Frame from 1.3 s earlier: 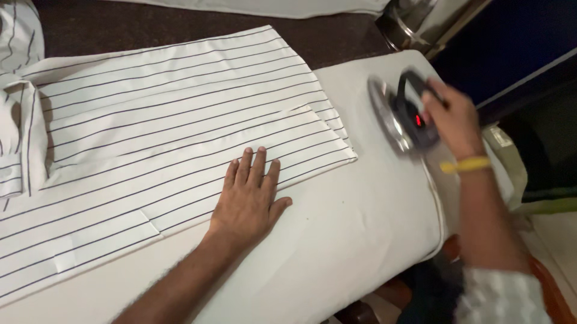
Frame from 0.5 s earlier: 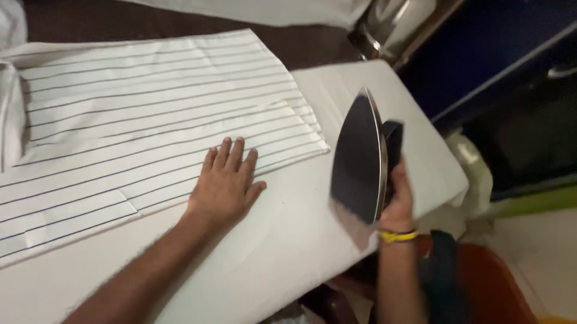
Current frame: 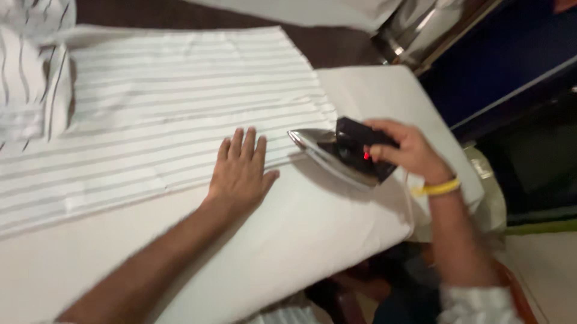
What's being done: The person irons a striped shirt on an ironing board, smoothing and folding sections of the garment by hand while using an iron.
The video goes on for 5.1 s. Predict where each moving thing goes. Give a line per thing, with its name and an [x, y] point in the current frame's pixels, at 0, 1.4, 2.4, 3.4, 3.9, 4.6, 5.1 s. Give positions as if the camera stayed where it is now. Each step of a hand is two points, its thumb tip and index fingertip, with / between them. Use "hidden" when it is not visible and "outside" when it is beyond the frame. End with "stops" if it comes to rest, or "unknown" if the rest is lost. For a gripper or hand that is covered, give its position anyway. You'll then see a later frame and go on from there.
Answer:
black and chrome iron: [347, 151] [275, 140] [199, 154] outside outside outside outside
left hand: [276, 172]/[261, 135] [149, 216]/[115, 170] [92, 223]/[42, 180] outside outside outside outside
right hand: [375, 154]/[367, 128] [287, 134]/[283, 107] [214, 142]/[200, 112] [2, 210]/outside outside outside outside

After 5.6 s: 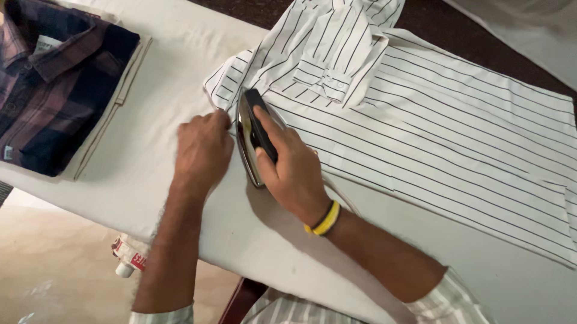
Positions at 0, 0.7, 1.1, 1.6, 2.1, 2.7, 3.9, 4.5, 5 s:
black and chrome iron: [259, 135] [267, 110] [276, 111] [249, 188] [359, 166] [440, 214] [383, 159] [416, 168] [458, 203]
left hand: [229, 131]/[228, 128] [219, 134]/[224, 135] [217, 131]/[223, 131] [169, 112]/[176, 106] [283, 146]/[280, 109] [266, 146]/[264, 111] [338, 169]/[345, 134] [342, 171]/[351, 137] [407, 179]/[410, 144]
right hand: [261, 154]/[262, 108] [269, 123]/[270, 75] [278, 122]/[285, 76] [260, 207]/[240, 154] [380, 171]/[369, 138] [467, 231]/[459, 199] [390, 174]/[396, 137] [420, 184]/[430, 148] [465, 218]/[480, 182]

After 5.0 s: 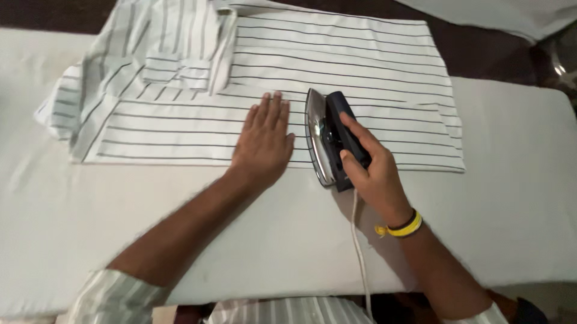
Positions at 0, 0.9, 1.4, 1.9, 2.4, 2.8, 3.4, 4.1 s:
black and chrome iron: [332, 140] [348, 137] [337, 132] [351, 142] [402, 133] [439, 131] [465, 148] [453, 143]
left hand: [293, 134]/[285, 99] [291, 136]/[286, 103] [294, 136]/[292, 104] [301, 140]/[293, 105] [358, 134]/[354, 103] [381, 143]/[368, 105] [379, 144]/[366, 104] [238, 164]/[212, 121]
right hand: [344, 150]/[344, 112] [404, 114]/[378, 105] [337, 130]/[347, 94] [360, 153]/[367, 115] [410, 139]/[421, 105] [446, 135]/[462, 103] [477, 152]/[495, 120] [467, 150]/[479, 124]

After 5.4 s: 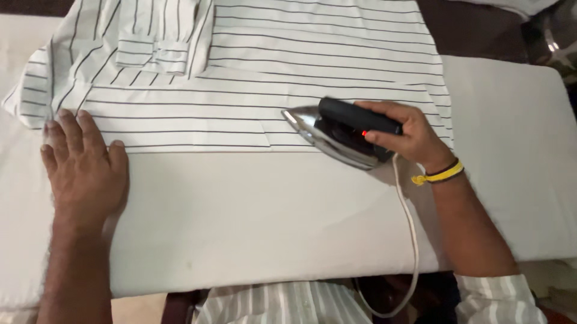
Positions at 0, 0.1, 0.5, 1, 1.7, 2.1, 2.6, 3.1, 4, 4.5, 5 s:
black and chrome iron: [345, 133] [342, 112] [307, 121] [179, 130] [41, 146] [57, 155] [195, 127] [80, 123] [195, 122] [57, 135] [279, 127]
left hand: [118, 143]/[77, 112] [111, 140]/[67, 111] [70, 140]/outside [27, 143]/outside outside outside [46, 129]/[43, 126] [39, 140]/[38, 133] [67, 141]/[37, 149] outside [98, 127]/[77, 106]
right hand: [367, 133]/[361, 102] [359, 116]/[358, 84] [328, 128]/[317, 95] [201, 132]/[174, 102] [62, 145]/[17, 117] [66, 155]/[27, 120] [212, 127]/[195, 92] [91, 124]/[69, 78] [212, 123]/[185, 91] [80, 137]/[30, 106] [298, 129]/[280, 98]

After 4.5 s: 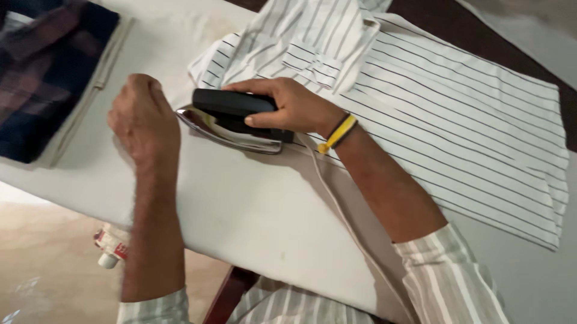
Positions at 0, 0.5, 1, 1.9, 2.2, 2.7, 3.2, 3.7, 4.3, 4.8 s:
black and chrome iron: [234, 119] [401, 175] [327, 142] [374, 156] [393, 140] [435, 171] [481, 199] [537, 214] [568, 246] outside
left hand: [153, 83]/[152, 88] [253, 120]/[247, 99] [260, 131]/[242, 92] [316, 189]/[328, 154] [331, 168]/[332, 149] [391, 146]/[387, 111] [396, 151]/[390, 113] [477, 192]/[482, 158] [481, 200]/[482, 159] [402, 184]/[411, 142]
right hand: [250, 126]/[227, 91] [423, 185]/[411, 149] [342, 152]/[331, 117] [383, 161]/[398, 119] [402, 149]/[421, 108] [442, 180]/[466, 143] [491, 206]/[523, 169] [550, 222]/outside outside outside

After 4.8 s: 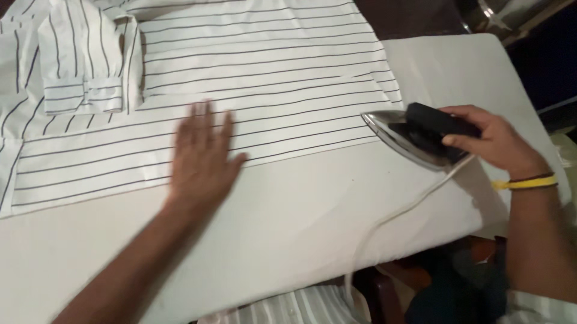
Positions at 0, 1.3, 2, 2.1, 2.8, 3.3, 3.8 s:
black and chrome iron: [424, 135] [190, 163] [10, 204] [40, 195] [151, 137] [223, 119] [307, 122]
left hand: [246, 154]/[227, 112] [56, 190]/outside outside outside [141, 202]/[145, 196] [142, 205]/[146, 197] [253, 159]/[242, 123]
right hand: [443, 145]/[441, 113] [207, 161]/[189, 135] [10, 208]/outside [43, 194]/[7, 167] [156, 178]/[143, 113] [228, 154]/[223, 94] [308, 152]/[317, 99]

